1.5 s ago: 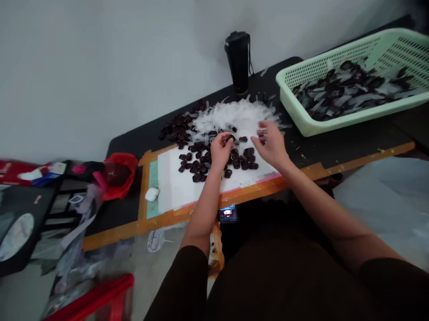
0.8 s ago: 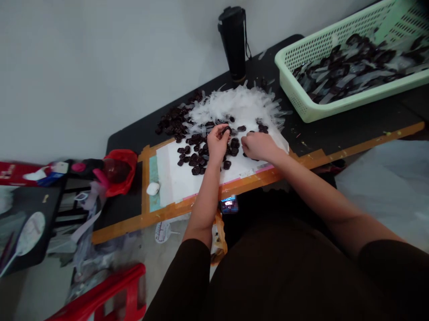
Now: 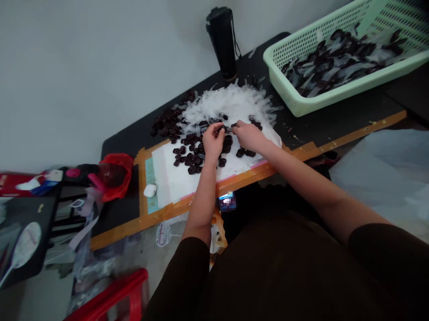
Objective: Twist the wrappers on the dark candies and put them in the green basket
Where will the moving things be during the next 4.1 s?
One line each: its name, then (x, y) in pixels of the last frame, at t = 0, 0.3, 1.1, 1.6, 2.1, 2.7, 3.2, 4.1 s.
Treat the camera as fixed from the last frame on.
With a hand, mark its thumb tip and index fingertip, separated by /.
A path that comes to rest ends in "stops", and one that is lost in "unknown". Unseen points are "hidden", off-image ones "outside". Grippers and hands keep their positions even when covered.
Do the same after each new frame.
left hand: (225, 127)/(224, 124) (224, 126)/(222, 123) (237, 205)/(242, 197) (231, 204)/(225, 196) (233, 202)/(221, 194) (234, 198)/(224, 192) (236, 213)/(230, 196) (238, 205)/(223, 193)
right hand: (240, 135)/(235, 134) (230, 145)/(229, 138) (231, 131)/(225, 132) (228, 131)/(227, 129) (233, 120)/(230, 119) (231, 123)/(228, 122) stops

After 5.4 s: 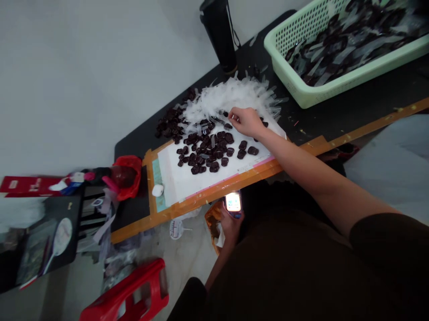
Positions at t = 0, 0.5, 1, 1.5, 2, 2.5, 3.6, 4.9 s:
smartphone with lit screen: (233, 203) (231, 200) (228, 196) (228, 196) hidden hidden hidden hidden
dark candy-like piece: hidden hidden hidden (219, 136) (213, 132) (216, 130) (217, 129) (214, 126)
translucent white wrapper strip: (232, 118) (230, 115) (223, 118) (225, 121) (216, 129) stops
left hand: (241, 212)/(224, 200) (236, 188)/(229, 184) (223, 193)/(222, 184) (220, 140)/(222, 135) (211, 128)/(212, 130) (214, 129)/(213, 132) (217, 131)/(214, 127) (214, 128)/(213, 128)
right hand: (232, 120)/(229, 119) (226, 116)/(227, 115) (223, 119)/(226, 119) (224, 120)/(226, 120) (217, 133)/(219, 136) (221, 133)/(224, 136) (219, 129)/(223, 133) (217, 129)/(218, 130)

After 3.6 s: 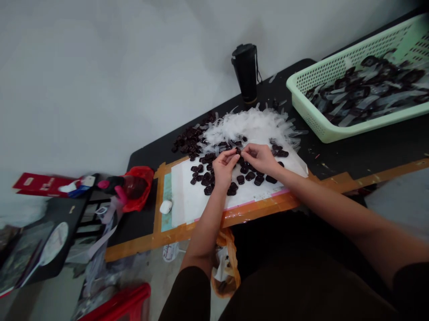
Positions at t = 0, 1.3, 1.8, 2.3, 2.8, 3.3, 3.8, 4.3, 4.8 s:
left hand: (239, 156)/(235, 151) (237, 153)/(235, 151) (242, 157)/(240, 150) (238, 154)/(237, 148) (239, 154)/(236, 149) (240, 155)/(236, 150) (238, 155)/(238, 155) (234, 154)/(236, 160) (211, 150)/(216, 159)
right hand: (241, 154)/(244, 158) (239, 154)/(240, 154) (244, 147)/(246, 150) (241, 147)/(246, 152) (244, 145)/(243, 150) (241, 150)/(245, 154) (241, 151)/(244, 152) (237, 162)/(235, 156) (243, 159)/(248, 162)

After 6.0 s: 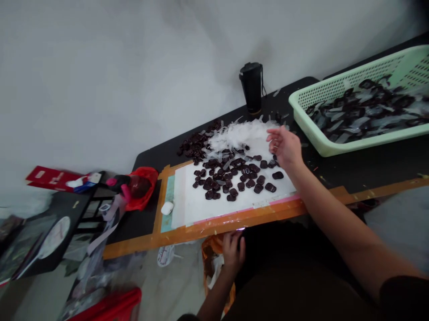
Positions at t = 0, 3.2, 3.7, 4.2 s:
dark candy-like piece: hidden (344, 123) (335, 121) (327, 129)
translucent white wrapper strip: hidden (344, 116) (332, 113) (317, 137)
right hand: (281, 127)/(266, 133) (349, 117)/(345, 113) (343, 114)/(337, 120) (330, 126)/(327, 127)

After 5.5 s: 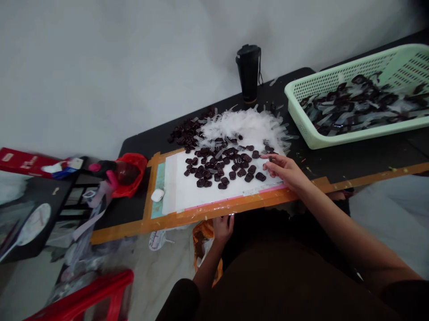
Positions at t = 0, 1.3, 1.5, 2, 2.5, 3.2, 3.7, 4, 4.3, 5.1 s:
dark candy-like piece: (271, 159) (266, 167) (265, 167) (245, 161) (247, 142) (249, 146) (248, 147) hidden hidden hidden
translucent white wrapper strip: (266, 158) (262, 164) (261, 164) (238, 161) (236, 145) (237, 148) (229, 148) (230, 149) (230, 150) (233, 148)
dark candy-like piece: hidden hidden hidden (237, 160) (238, 144) (238, 147) (236, 145) stops
left hand: (230, 217)/(229, 213) (230, 217)/(229, 212) (230, 218)/(229, 212) (233, 165)/(236, 160) (236, 146)/(235, 151) (235, 147)/(235, 153) (234, 147)/(234, 151) (235, 147)/(235, 151) (237, 149)/(235, 152) (232, 147)/(234, 149)
right hand: (267, 164)/(261, 157) (260, 172)/(259, 163) (260, 173)/(258, 163) (244, 168)/(239, 157) (241, 150)/(233, 141) (241, 151)/(233, 145) (240, 150)/(237, 144) (241, 150)/(235, 145) (242, 150)/(234, 147) (238, 155)/(235, 149)

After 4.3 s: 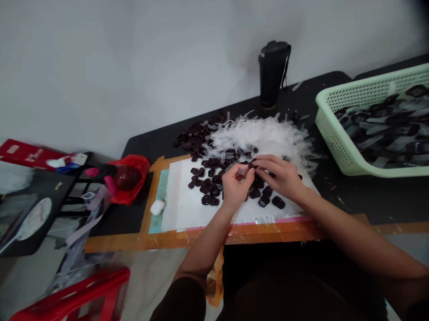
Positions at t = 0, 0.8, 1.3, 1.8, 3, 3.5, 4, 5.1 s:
translucent white wrapper strip: (246, 169) (250, 167) (252, 165) (256, 166) (257, 164) (258, 166) (257, 164) (260, 172)
left hand: (255, 169)/(252, 172) (249, 167)/(251, 168) (251, 168)/(248, 167) (250, 170)/(251, 168) (254, 173)/(251, 173) (256, 172)/(249, 167) (256, 173)/(252, 162) (249, 168)/(244, 164)
right hand: (261, 171)/(252, 166) (255, 175)/(252, 168) (259, 169)/(250, 168) (259, 164)/(260, 180) (262, 167)/(260, 163) (261, 169)/(261, 167) (262, 166)/(257, 159) (256, 180)/(251, 162)

